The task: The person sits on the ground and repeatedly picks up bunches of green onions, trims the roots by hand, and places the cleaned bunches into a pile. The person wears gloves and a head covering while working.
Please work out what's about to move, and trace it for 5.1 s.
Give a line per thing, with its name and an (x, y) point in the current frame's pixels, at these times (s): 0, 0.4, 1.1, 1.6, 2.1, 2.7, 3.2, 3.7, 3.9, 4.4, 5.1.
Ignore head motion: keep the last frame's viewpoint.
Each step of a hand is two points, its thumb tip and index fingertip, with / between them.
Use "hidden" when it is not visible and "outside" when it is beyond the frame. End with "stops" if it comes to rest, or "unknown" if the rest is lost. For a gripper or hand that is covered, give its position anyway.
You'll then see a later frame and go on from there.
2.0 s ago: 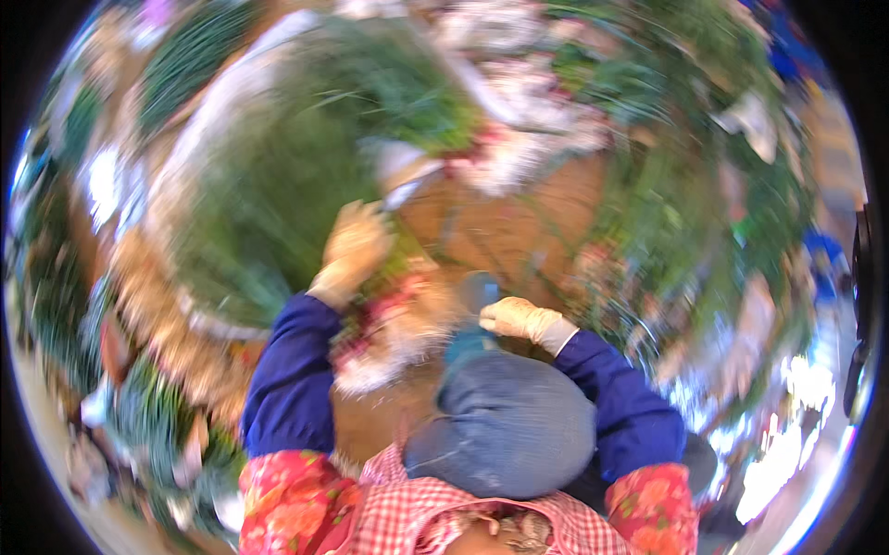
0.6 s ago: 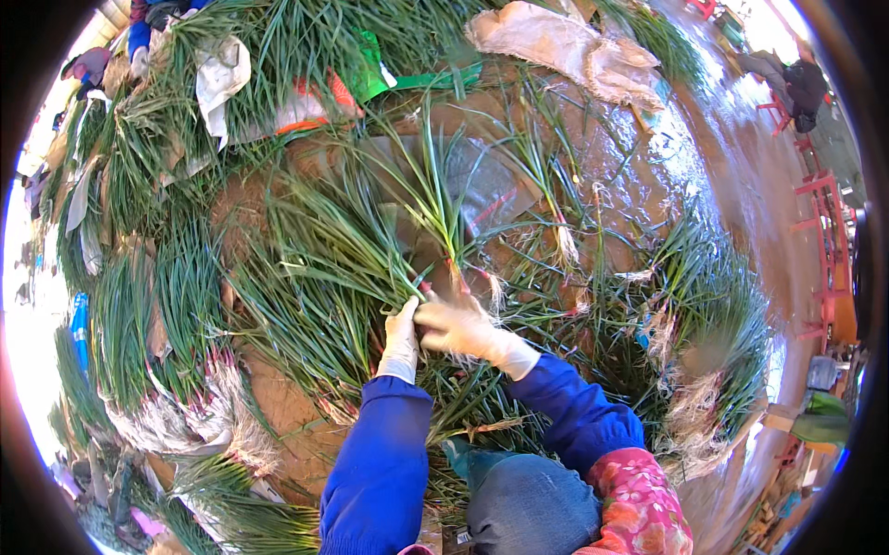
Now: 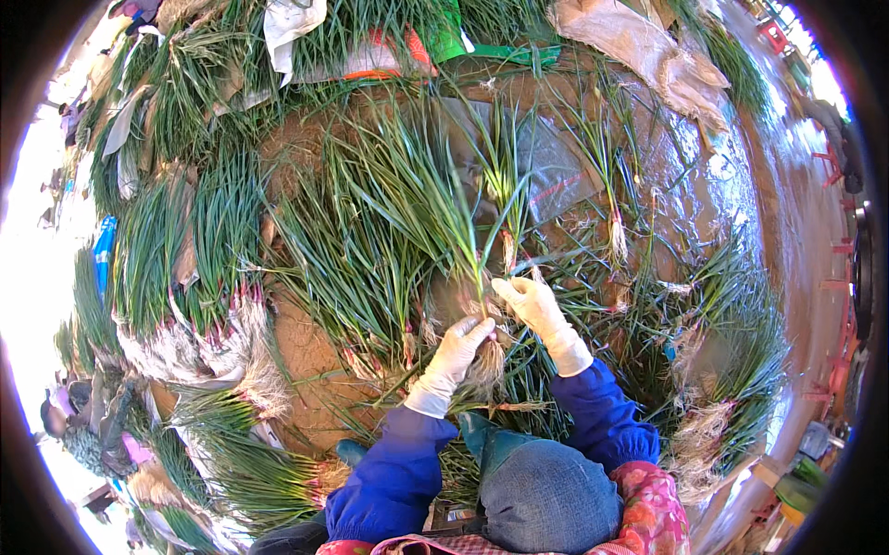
bunch of green onions: (461, 271) (432, 286) (447, 303) (405, 293) (398, 305) (441, 324) (437, 335) (431, 336) (437, 342) (400, 322) (418, 329)
left hand: (487, 324)/(491, 318) (450, 325)/(461, 328) (470, 322)/(481, 326) (434, 310)/(443, 303) (440, 320)/(453, 309) (462, 347)/(482, 351) (450, 355)/(469, 368) (463, 362)/(474, 367) (457, 364)/(478, 377) (427, 353)/(444, 348) (459, 361)/(458, 352)
right hand: (494, 294)/(500, 298) (545, 255)/(537, 260) (499, 283)/(498, 288) (539, 225)/(551, 220) (513, 270)/(521, 268) (482, 329)/(473, 340) (468, 348)/(464, 351) (481, 334)/(477, 345) (468, 339)/(459, 351) (506, 238)/(523, 241) (484, 312)/(489, 313)

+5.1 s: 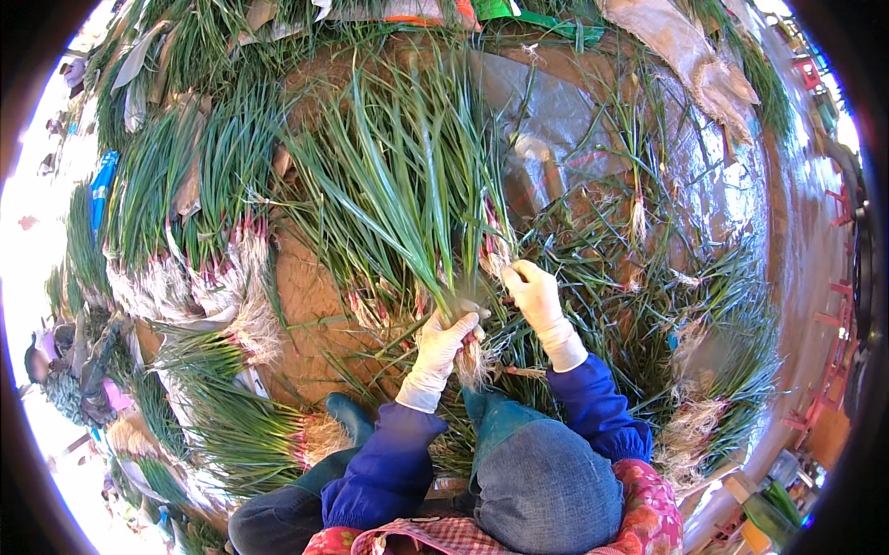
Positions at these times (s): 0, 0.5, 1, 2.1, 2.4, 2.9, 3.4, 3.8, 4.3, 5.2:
bunch of green onions: (433, 277) (448, 265) (453, 266) (332, 267) (336, 260) (415, 276) (404, 275) (401, 266) (423, 286) (397, 284)
left hand: (474, 316)/(473, 307) (472, 315)/(480, 314) (468, 316)/(470, 318) (355, 311)/(363, 287) (376, 283)/(386, 271) (447, 302)/(452, 304) (425, 297)/(434, 299) (438, 293)/(439, 286) (442, 339)/(450, 326) (433, 309)/(439, 304)
right hand: (503, 269)/(507, 271) (487, 293)/(489, 284) (487, 300)/(478, 287) (557, 199)/(575, 194) (499, 194)/(505, 192) (471, 256)/(473, 268) (512, 220)/(514, 215) (513, 252)/(519, 245) (459, 336)/(460, 334) (464, 295)/(462, 291)

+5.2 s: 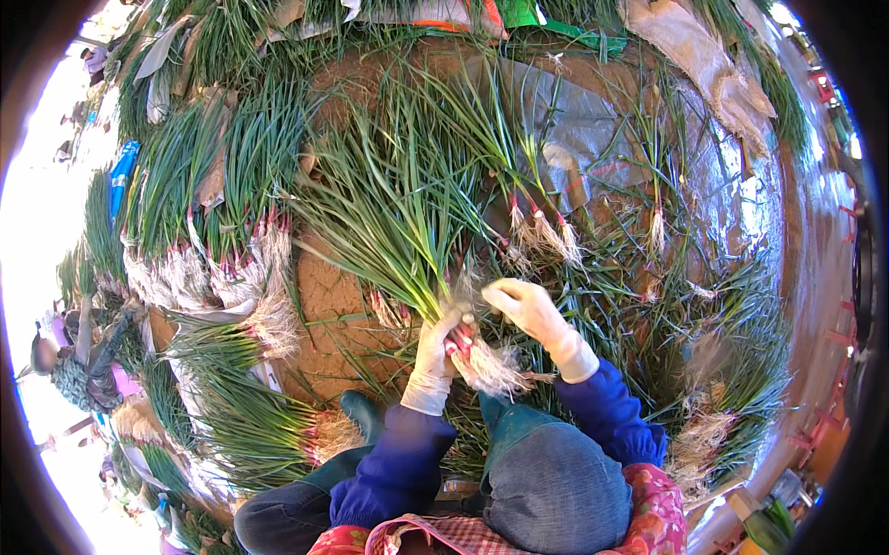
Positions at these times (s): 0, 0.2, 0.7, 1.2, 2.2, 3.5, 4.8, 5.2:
bunch of green onions: (421, 284) (431, 290) (439, 297) (446, 299) (439, 283) (380, 280) (347, 253) (342, 254)
left hand: (455, 311)/(461, 306) (461, 328)/(472, 327) (466, 334)/(477, 332) (475, 336)/(476, 334) (479, 316)/(480, 313) (396, 314)/(404, 301) (385, 266)/(383, 269) (375, 271)/(376, 279)
right hand: (487, 297)/(485, 294) (456, 296)/(453, 299) (469, 300)/(467, 317) (477, 298)/(477, 314) (486, 291)/(489, 293) (454, 320)/(444, 287) (495, 201)/(523, 174) (465, 216)/(473, 217)

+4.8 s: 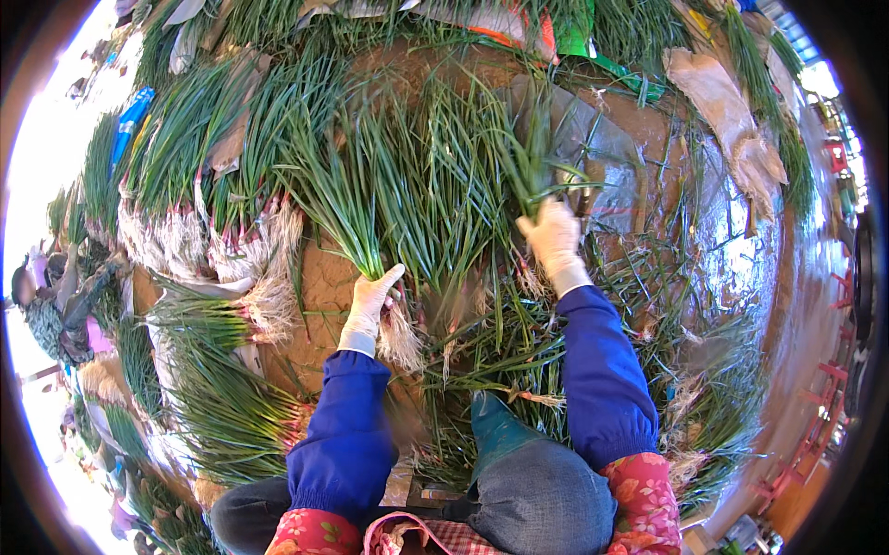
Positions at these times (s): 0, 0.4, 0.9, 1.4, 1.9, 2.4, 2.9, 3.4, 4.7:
bunch of green onions: (361, 247) (354, 247) (308, 265) (848, 369) (733, 488) (811, 359) (810, 289) (684, 459) (672, 477)
large heap of loose green onions: (442, 194) (442, 194) (356, 231) (847, 328) (709, 501) (716, 500) stops
left hand: (399, 267)/(395, 270) (387, 271)/(385, 278) (332, 304)/(336, 297) (747, 444)/(697, 443) (716, 501)/(715, 495) (763, 406)/(767, 373) (766, 340)/(754, 309) (663, 483)/(663, 475) (652, 497)/(647, 496)
right hand: (517, 221)/(548, 200) (487, 231)/(491, 232) (374, 290)/(369, 267) (766, 518)/(809, 450) (683, 493)/(677, 502) (704, 496)/(699, 495) (697, 512)/(690, 504) (695, 504)/(688, 507) (649, 509)/(659, 503)

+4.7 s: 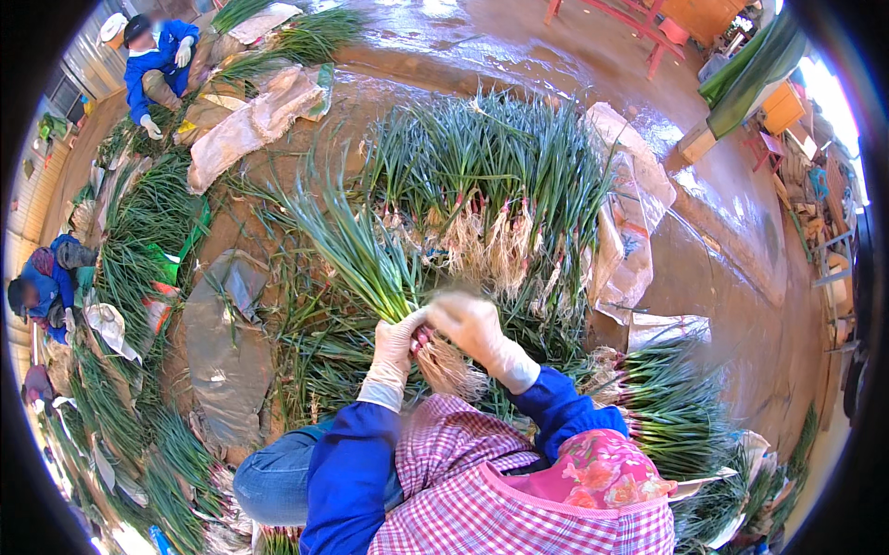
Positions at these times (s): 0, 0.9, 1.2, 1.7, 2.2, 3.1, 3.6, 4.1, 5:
bunch of green onions: (386, 291) (310, 285) (323, 284) (317, 284) (328, 281) (345, 277) (338, 278) (332, 270) (368, 285)
left hand: (424, 307)/(426, 312) (347, 299)/(347, 286) (356, 302)/(356, 286) (350, 302)/(350, 286) (362, 301)/(363, 288) (375, 303)/(384, 296) (379, 307)/(375, 309) (367, 303)/(371, 302) (405, 306)/(409, 301)
right hand: (430, 316)/(434, 299) (556, 216)/(562, 203) (571, 214)/(576, 204) (575, 216)/(584, 214) (595, 201)/(593, 202) (429, 242)/(417, 255) (413, 342)/(421, 339) (506, 219)/(514, 225) (480, 282)/(479, 274)

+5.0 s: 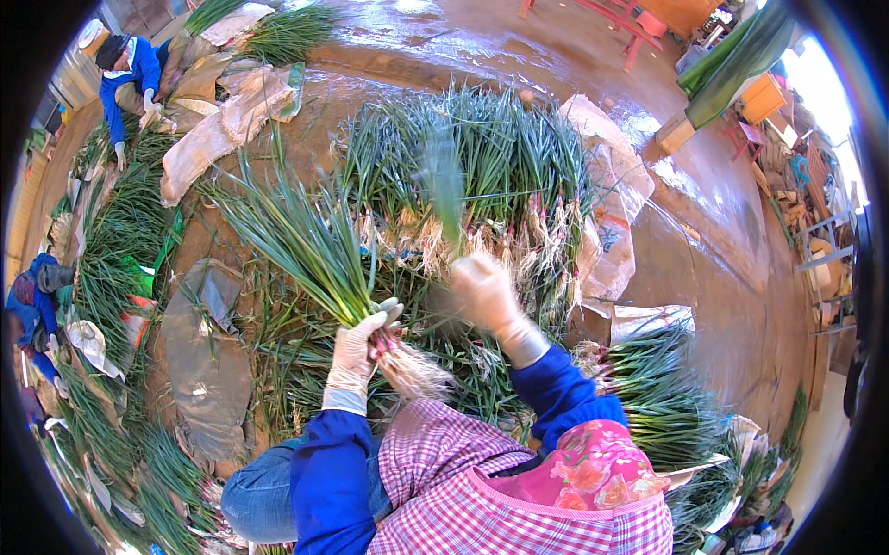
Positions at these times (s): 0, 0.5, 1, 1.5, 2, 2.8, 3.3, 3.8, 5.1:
bunch of green onions: (340, 291) (319, 289) (326, 288) (312, 289) (154, 362) (255, 523) (231, 479) (228, 463) (191, 548)
left hand: (379, 312)/(383, 306) (357, 304)/(361, 299) (355, 306)/(361, 300) (344, 307)/(355, 298) (200, 375)/(202, 360) (275, 525)/(284, 521) (206, 488)/(196, 476) (164, 547)/(160, 549) (194, 527)/(178, 524)
right hand: (456, 283)/(455, 275) (528, 194)/(534, 197) (518, 200)/(524, 200) (525, 200)/(533, 192) (198, 332)/(199, 332) (264, 504)/(233, 530) (228, 470)/(212, 463) (246, 477)/(243, 477) (181, 512)/(176, 505)

